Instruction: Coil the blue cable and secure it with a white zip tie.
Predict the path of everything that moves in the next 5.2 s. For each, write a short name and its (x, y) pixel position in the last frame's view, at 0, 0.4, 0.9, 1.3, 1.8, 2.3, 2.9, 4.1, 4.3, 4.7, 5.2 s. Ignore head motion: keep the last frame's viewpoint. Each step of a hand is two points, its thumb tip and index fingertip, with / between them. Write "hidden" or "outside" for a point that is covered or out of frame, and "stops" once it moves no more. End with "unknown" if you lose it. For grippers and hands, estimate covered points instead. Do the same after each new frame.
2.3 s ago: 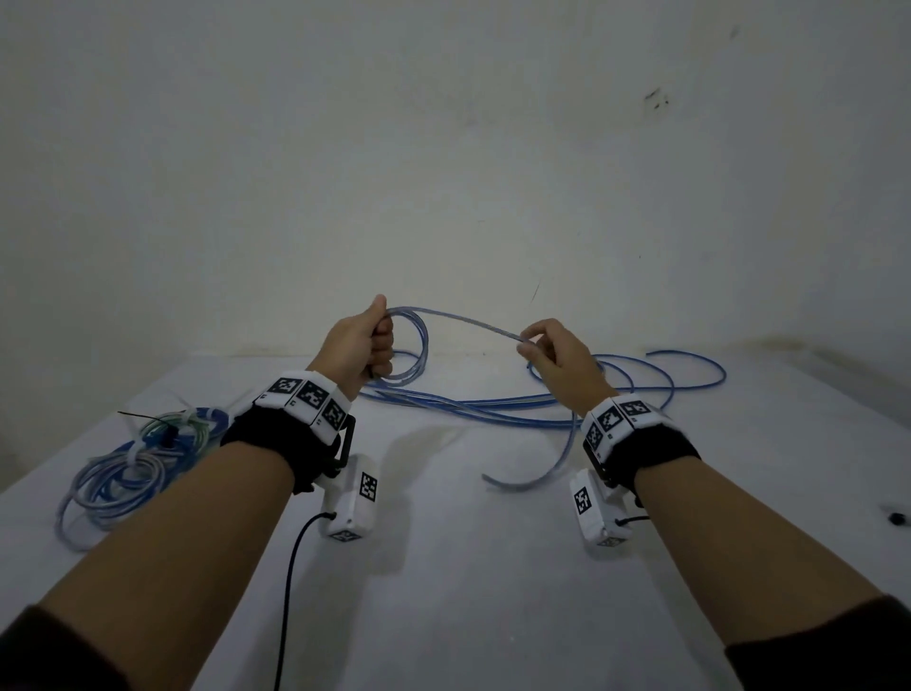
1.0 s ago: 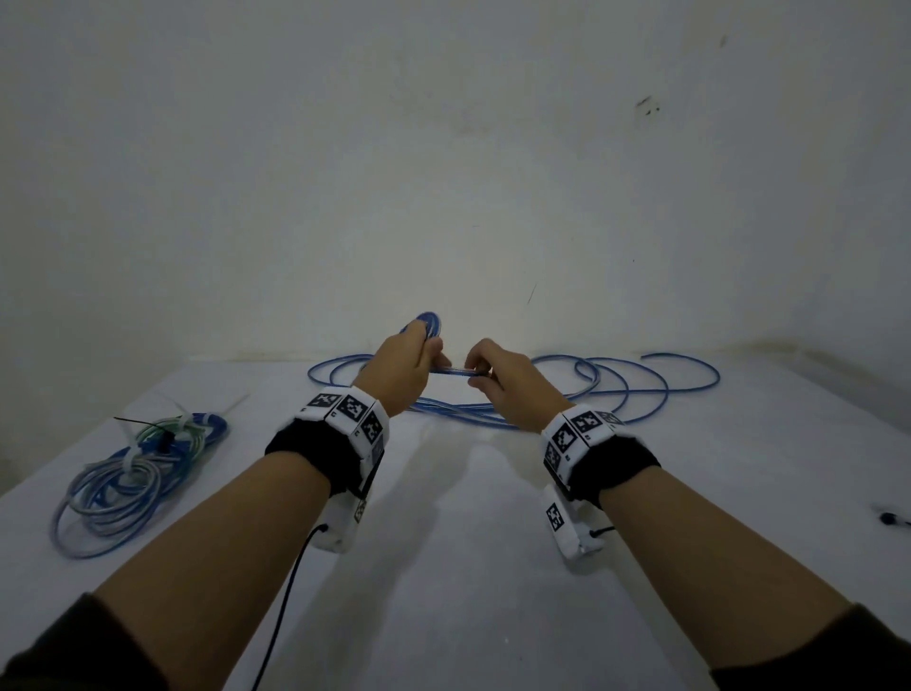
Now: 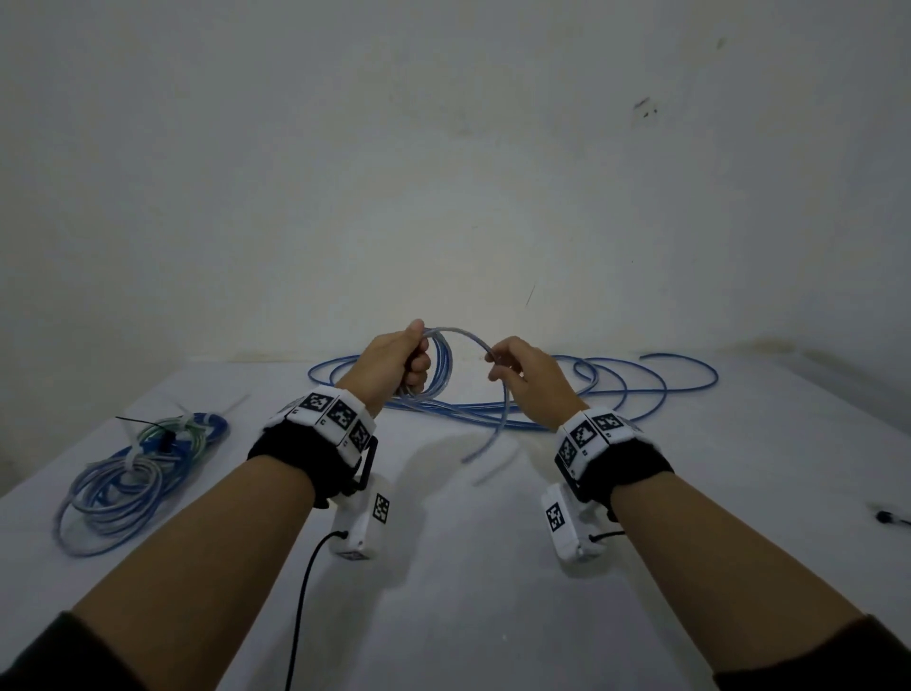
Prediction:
blue cable: (436, 362) (411, 344) (434, 346) (454, 369) (530, 393) (714, 436) (780, 470) (597, 400) (536, 381) (476, 374) (474, 374)
white zip tie: hidden hidden hidden hidden hidden hidden hidden (655, 372) (571, 366) (508, 326) (503, 330)
left hand: (418, 316)/(423, 346) (382, 309)/(406, 321) (437, 311)/(448, 331) (452, 334)/(464, 357) (527, 337)/(527, 360) (703, 383)/(711, 401) (775, 413)/(779, 433) (584, 354)/(580, 352) (526, 338)/(523, 344) (471, 326)/(466, 340) (480, 335)/(468, 327)
right hand: (498, 369)/(489, 360) (494, 396)/(464, 386) (450, 389)/(457, 394) (483, 350)/(475, 315) (536, 351)/(542, 350) (762, 387)/(749, 396) outside (660, 367)/(664, 364) (576, 365)/(579, 362) (494, 346)/(492, 339) (492, 345)/(495, 339)

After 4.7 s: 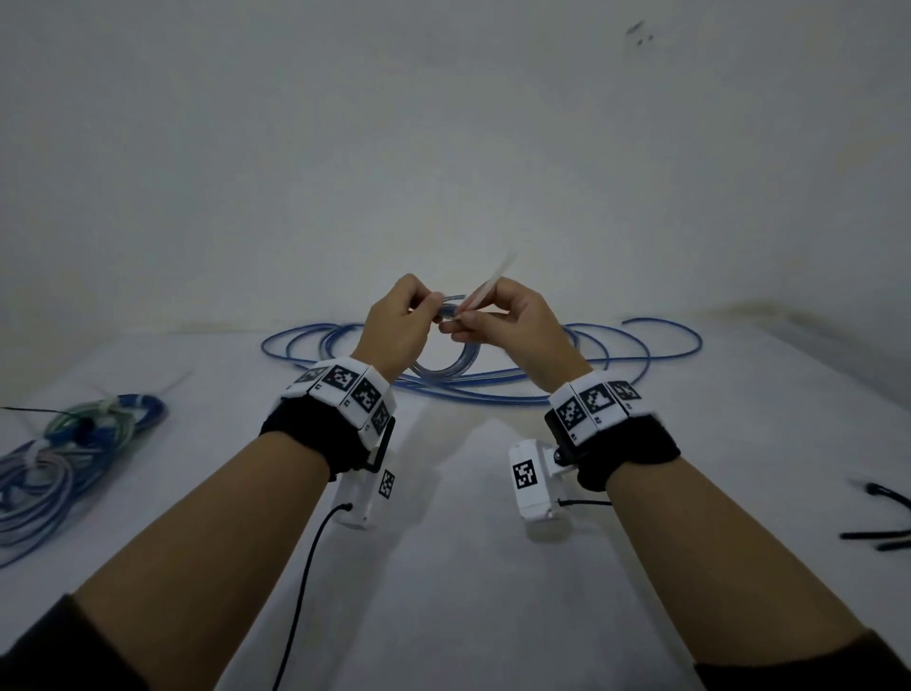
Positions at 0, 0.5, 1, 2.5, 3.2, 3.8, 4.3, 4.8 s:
blue cable: (444, 348) (444, 346) (440, 338) (424, 338) (432, 340) (432, 345) (450, 365) (464, 372)
white zip tie: (480, 292) (476, 297) (455, 329) (442, 332) (449, 323) (450, 341) (472, 328) (482, 332)
left hand: (438, 292)/(431, 309) (449, 302)/(435, 293) (444, 299)/(432, 290) (439, 314)/(431, 303) (444, 320)/(439, 305) (447, 324)/(444, 308) (457, 329)/(466, 324) (468, 335)/(476, 336)
right hand: (464, 316)/(462, 307) (462, 313)/(465, 307) (488, 307)/(471, 296) (450, 320)/(455, 339) (458, 310)/(461, 318) (458, 312)/(455, 317) (475, 293)/(473, 308) (475, 296)/(481, 308)

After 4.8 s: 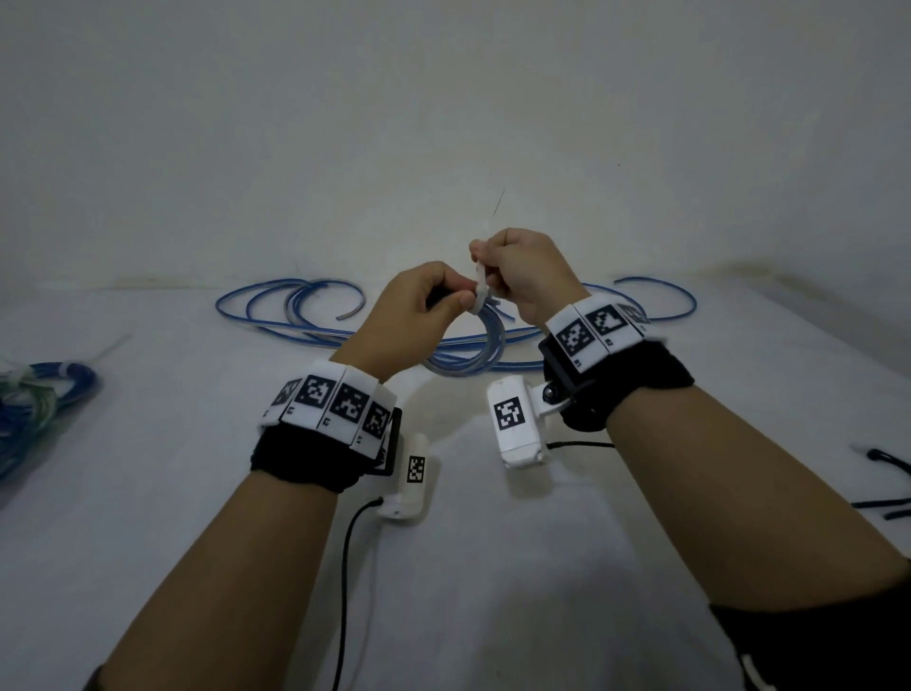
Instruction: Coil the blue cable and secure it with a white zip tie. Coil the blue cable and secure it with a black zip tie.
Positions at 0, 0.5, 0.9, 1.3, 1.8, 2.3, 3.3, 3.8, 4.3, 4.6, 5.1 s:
blue cable: (464, 336) (476, 350) (395, 335) (246, 303) (157, 308) (141, 371) (137, 387) stops
white zip tie: (481, 289) (489, 285) (414, 283) (308, 269) (190, 253) (175, 342) hidden hidden hidden hidden hidden
blue cable: (444, 345) (444, 345) (444, 345) (444, 345) (444, 345) (444, 345) (404, 344) (399, 248) (455, 182) (477, 181) (463, 202)
left hand: (466, 293)/(475, 294) (481, 303)/(486, 302) (408, 288)/(408, 282) (244, 237)/(276, 243) (138, 283)/(138, 266) (103, 355)/(105, 365) (331, 294)/(328, 304) (334, 272)/(334, 257) (385, 252)/(390, 244) (382, 273)/(384, 285) (430, 231)/(429, 242)
right hand: (472, 246)/(479, 260) (475, 253)/(484, 267) (424, 222)/(432, 252) (257, 247)/(261, 267) (199, 292)/(203, 278) (168, 341)/(183, 344) (433, 353)/(430, 347) (475, 267)/(464, 265) (512, 202)/(498, 203) (562, 194)/(547, 197) (475, 202)/(464, 211)

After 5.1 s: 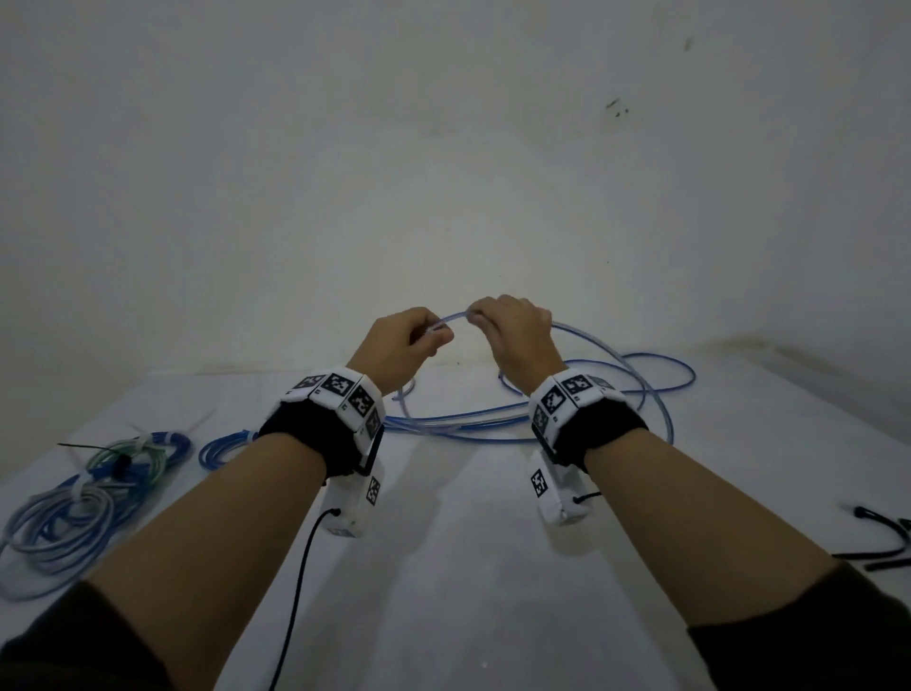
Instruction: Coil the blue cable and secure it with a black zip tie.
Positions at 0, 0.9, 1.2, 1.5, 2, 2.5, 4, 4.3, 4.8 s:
blue cable: (458, 316) (427, 354) (422, 377) (439, 375) (441, 372) (412, 325) (423, 383) (418, 384) (390, 386)
left hand: (444, 329)/(444, 336) (415, 290)/(432, 282) (418, 326)/(435, 327) (432, 335)/(450, 364) (426, 330)/(430, 346) (388, 310)/(399, 316) (436, 369)/(423, 401) (422, 355)/(411, 394) (414, 327)/(397, 375)
right hand: (477, 307)/(470, 312) (481, 362)/(467, 357) (456, 365)/(441, 366) (452, 345)/(453, 342) (468, 339)/(467, 338) (532, 352)/(538, 361) (470, 357)/(469, 359) (469, 356)/(469, 373) (471, 343)/(472, 351)

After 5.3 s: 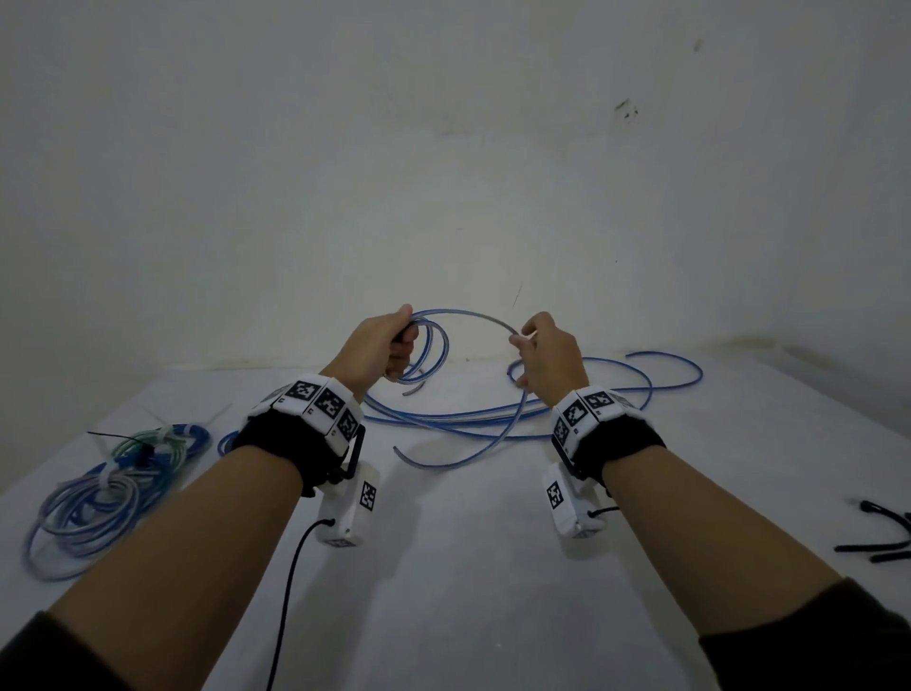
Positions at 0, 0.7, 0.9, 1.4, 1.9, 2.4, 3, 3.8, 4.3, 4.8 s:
blue cable: (427, 342) (403, 300) (394, 301) (411, 328) (454, 369) (436, 378) (415, 334) (429, 343) (475, 375) (502, 386)
left hand: (410, 303)/(405, 338) (383, 272)/(386, 289) (382, 280)/(391, 300) (430, 346)/(425, 356) (440, 359)/(435, 392) (438, 326)/(421, 360) (387, 301)/(401, 315) (432, 320)/(443, 324) (469, 333)/(481, 358) (493, 331)/(510, 365)
right hand: (516, 334)/(522, 340) (484, 367)/(485, 368) (480, 380)/(480, 380) (463, 389)/(461, 385) (470, 366)/(473, 364) (473, 354)/(473, 365) (491, 377)/(468, 372) (441, 384)/(450, 397) (484, 336)/(470, 318) (510, 340)/(508, 343)

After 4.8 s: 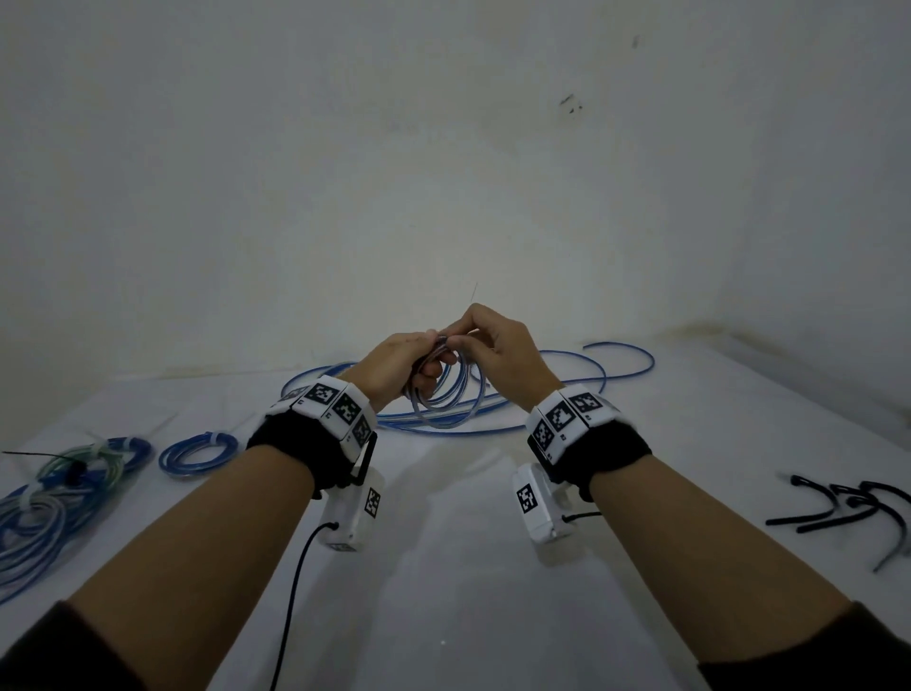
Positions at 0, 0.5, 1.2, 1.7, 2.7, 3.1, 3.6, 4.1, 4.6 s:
blue cable: (446, 383) (457, 393) (576, 388) (700, 414) (677, 432) (593, 401) (466, 396) (403, 389) (403, 371)
black zip tie: (847, 519) (847, 519) (847, 519) (833, 503) (803, 470) (678, 374) (498, 337) (430, 342) (430, 350)
left hand: (436, 328)/(453, 361) (459, 336)/(463, 365) (578, 328)/(568, 342) (690, 364)/(695, 391) (669, 381)/(670, 408) (580, 358)/(579, 378) (463, 347)/(452, 347) (394, 344)/(394, 352) (399, 332)/(397, 335)
right hand: (452, 336)/(451, 339) (473, 347)/(472, 343) (586, 348)/(600, 346) (739, 364)/(734, 365) (807, 472)/(807, 468) (685, 356)/(685, 362) (498, 337)/(494, 337) (439, 326)/(427, 340) (437, 328)/(438, 329)

